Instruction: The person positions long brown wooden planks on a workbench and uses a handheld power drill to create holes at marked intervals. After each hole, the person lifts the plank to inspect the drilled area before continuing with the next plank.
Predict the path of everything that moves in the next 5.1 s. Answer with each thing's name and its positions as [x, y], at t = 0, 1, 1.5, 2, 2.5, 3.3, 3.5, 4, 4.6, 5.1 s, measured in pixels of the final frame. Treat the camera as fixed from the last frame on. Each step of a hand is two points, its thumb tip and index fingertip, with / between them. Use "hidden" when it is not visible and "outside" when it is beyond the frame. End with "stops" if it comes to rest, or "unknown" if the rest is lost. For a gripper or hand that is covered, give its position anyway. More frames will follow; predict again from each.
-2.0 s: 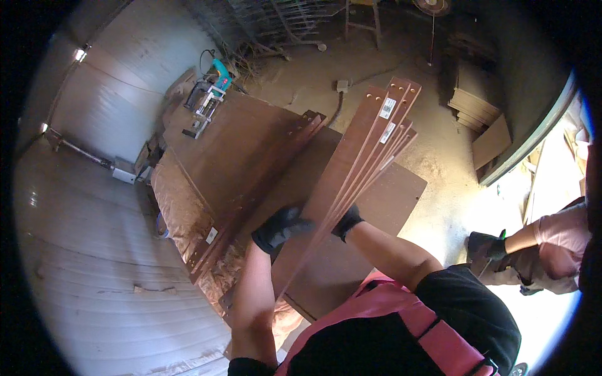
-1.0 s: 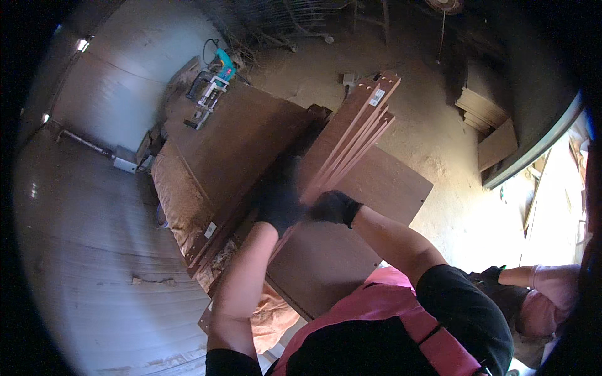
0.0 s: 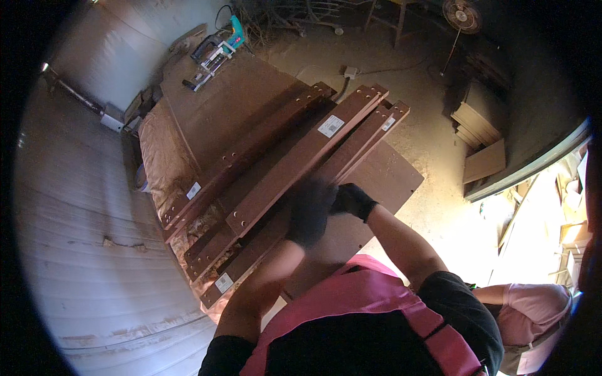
short brown plank with label: [299, 158] [299, 158] [299, 158] [299, 158] [299, 158] [323, 161] [325, 161] [247, 94] [245, 88] [246, 86]
teal power drill with metal jig: [215, 56] [215, 56] [215, 56] [215, 56] [215, 56] [215, 56] [215, 56] [215, 56] [211, 63] [236, 39]
left hand: [326, 200]/[325, 194] [324, 240]/[323, 223] [380, 193]/[377, 181] [380, 169]/[372, 168] [374, 180]/[363, 178] [298, 159]/[288, 197] [306, 162]/[293, 201] [247, 94]/[236, 115] [251, 86]/[243, 92] [253, 81]/[250, 86]
right hand: [325, 199]/[320, 197] [401, 204]/[395, 194] [449, 193]/[454, 196] [436, 130]/[438, 131] [438, 103]/[439, 106] [370, 72]/[365, 74] [356, 73]/[353, 73] [275, 42]/[274, 50] [191, 63]/[193, 67] [228, 23]/[226, 32]

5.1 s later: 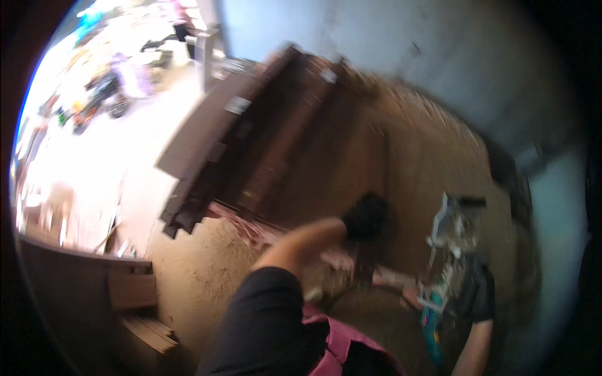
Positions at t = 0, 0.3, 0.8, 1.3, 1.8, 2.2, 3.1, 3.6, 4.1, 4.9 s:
short brown plank with label: [373, 205] [386, 193] [391, 210] [393, 211] [394, 212] [395, 212] [394, 194] [395, 194] [395, 193] [396, 188]
teal power drill with metal jig: [451, 268] [403, 325] [380, 323] [384, 320] [386, 316] [385, 319] [391, 295] [389, 295] [388, 296] [386, 301]
left hand: [378, 227]/[377, 220] [390, 222]/[391, 219] [398, 240]/[397, 238] [399, 241]/[399, 239] [401, 240]/[400, 237] [401, 241]/[401, 237] [406, 211]/[403, 207] stops
right hand: [479, 266]/[471, 258] [437, 332]/[432, 322] [412, 330]/[407, 324] [418, 321]/[407, 317] [415, 318]/[406, 313] [407, 322]/[405, 315] [412, 294]/[410, 288] [405, 293]/[402, 286] [404, 301]/[401, 292] [404, 302]/[404, 290]

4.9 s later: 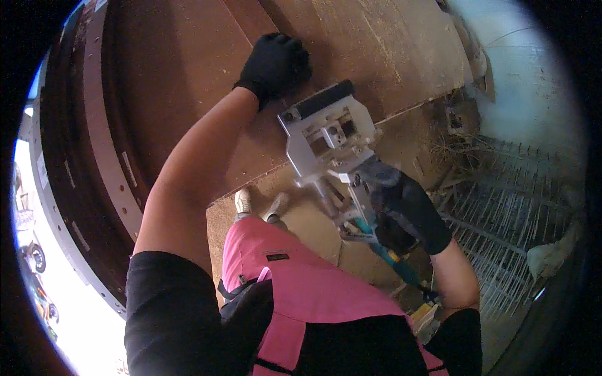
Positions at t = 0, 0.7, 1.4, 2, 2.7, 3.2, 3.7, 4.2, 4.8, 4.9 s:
short brown plank with label: [269, 47] [277, 54] [282, 56] [282, 53] [289, 48] [283, 44] [277, 36] [271, 51] [283, 22] [311, 42]
teal power drill with metal jig: [356, 180] [351, 192] [345, 189] [340, 183] [350, 177] [346, 185] [346, 188] [382, 241] [389, 228] [397, 226]
left hand: [307, 66]/[298, 63] [309, 67]/[301, 63] [313, 65]/[304, 61] [314, 55]/[305, 52] [319, 55]/[312, 53] [317, 58]/[309, 55] [312, 60]/[303, 58] [294, 52]/[292, 44] [277, 49]/[276, 7] [272, 48]/[296, 14]
right hand: [383, 189]/[371, 169] [384, 211]/[373, 188] [373, 200]/[364, 176] [370, 207]/[359, 182] [373, 203]/[364, 174] [368, 209]/[359, 181] [361, 208]/[351, 181] [400, 257]/[399, 238] [397, 238]/[395, 229] [402, 237]/[401, 227]

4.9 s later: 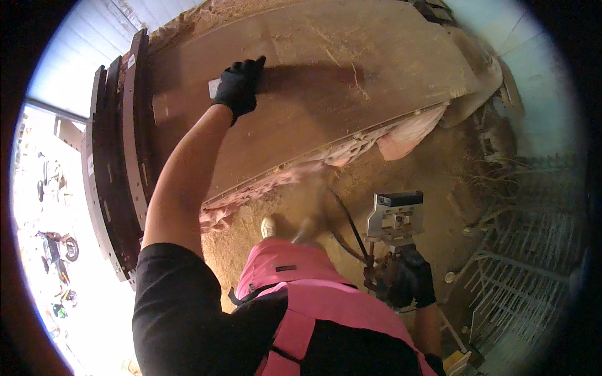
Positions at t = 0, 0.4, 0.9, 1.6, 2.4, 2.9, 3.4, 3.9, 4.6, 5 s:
short brown plank with label: [280, 81] [277, 109] [279, 98] [281, 89] [279, 89] [276, 89] [276, 83] [280, 86] [277, 77] [276, 76]
teal power drill with metal jig: [395, 252] [387, 243] [350, 199] [334, 184] [320, 175] [316, 178] [324, 179] [335, 187] [390, 278] [393, 279]
left hand: [251, 92]/[263, 61] [260, 86]/[274, 76] [285, 94]/[288, 82] [287, 81]/[289, 72] [288, 77]/[287, 74] [285, 81]/[284, 78] [288, 78]/[284, 76] [292, 75]/[290, 73] [316, 149]/[322, 125] [315, 128]/[315, 121]
right hand: [402, 264]/[401, 253] [399, 257]/[398, 241] [372, 213]/[365, 198] [356, 190]/[348, 177] [335, 181]/[331, 169] [336, 186]/[330, 176] [338, 196]/[338, 182] [353, 204]/[353, 193] [399, 282]/[398, 274] [397, 285]/[396, 277]

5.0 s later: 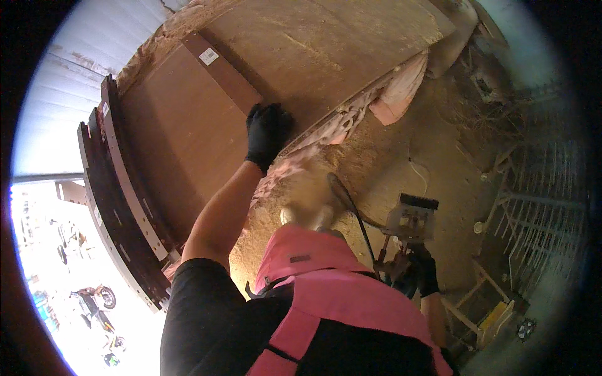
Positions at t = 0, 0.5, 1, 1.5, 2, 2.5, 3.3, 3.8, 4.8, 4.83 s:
short brown plank with label: [235, 85] [238, 92] [242, 86] [242, 85] [244, 83] [248, 89] [242, 84] [242, 83] [242, 94] [242, 94]
teal power drill with metal jig: [406, 249] [367, 207] [313, 165] [305, 166] [310, 166] [324, 172] [307, 160] [310, 161] [309, 181] [307, 179]
left hand: [288, 122]/[286, 115] [257, 89]/[259, 81] [262, 91]/[263, 85] [266, 93]/[266, 86] [268, 93]/[267, 86] [278, 100]/[277, 93] [264, 81]/[260, 79] [265, 81]/[260, 78] [262, 88]/[257, 88] [262, 87]/[257, 87]
right hand: [412, 255]/[409, 246] [386, 223]/[384, 207] [334, 173]/[322, 158] [324, 174]/[317, 159] [326, 177]/[322, 164] [340, 182]/[339, 177] [314, 178]/[323, 170] [318, 180]/[326, 168] [328, 202]/[328, 182] [326, 199]/[326, 180]

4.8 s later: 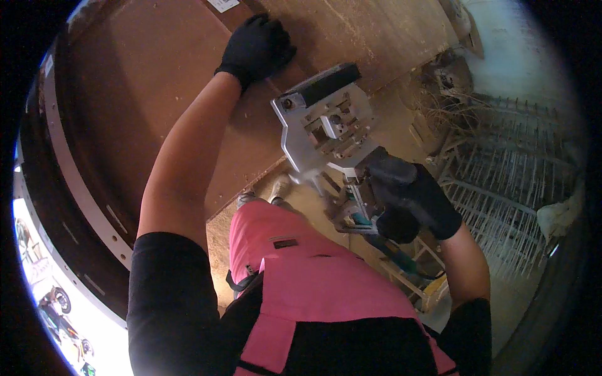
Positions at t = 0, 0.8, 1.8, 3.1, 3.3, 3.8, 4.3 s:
short brown plank with label: [258, 47] [260, 43] [265, 42] [283, 30] [278, 31] [260, 40] [247, 52]
teal power drill with metal jig: [354, 169] [344, 164] [347, 163] [367, 148] [364, 154] [345, 157] [387, 195]
left hand: [291, 45]/[279, 43] [287, 43]/[281, 39] [297, 42]/[291, 39] [313, 29]/[305, 27] [310, 31]/[305, 26] [291, 42]/[282, 39] [269, 48]/[261, 47]
right hand: [382, 194]/[373, 172] [366, 188]/[359, 171] [374, 190]/[365, 169] [386, 177]/[385, 166] [385, 186]/[382, 169] [360, 184]/[353, 170] [410, 214]/[401, 195]

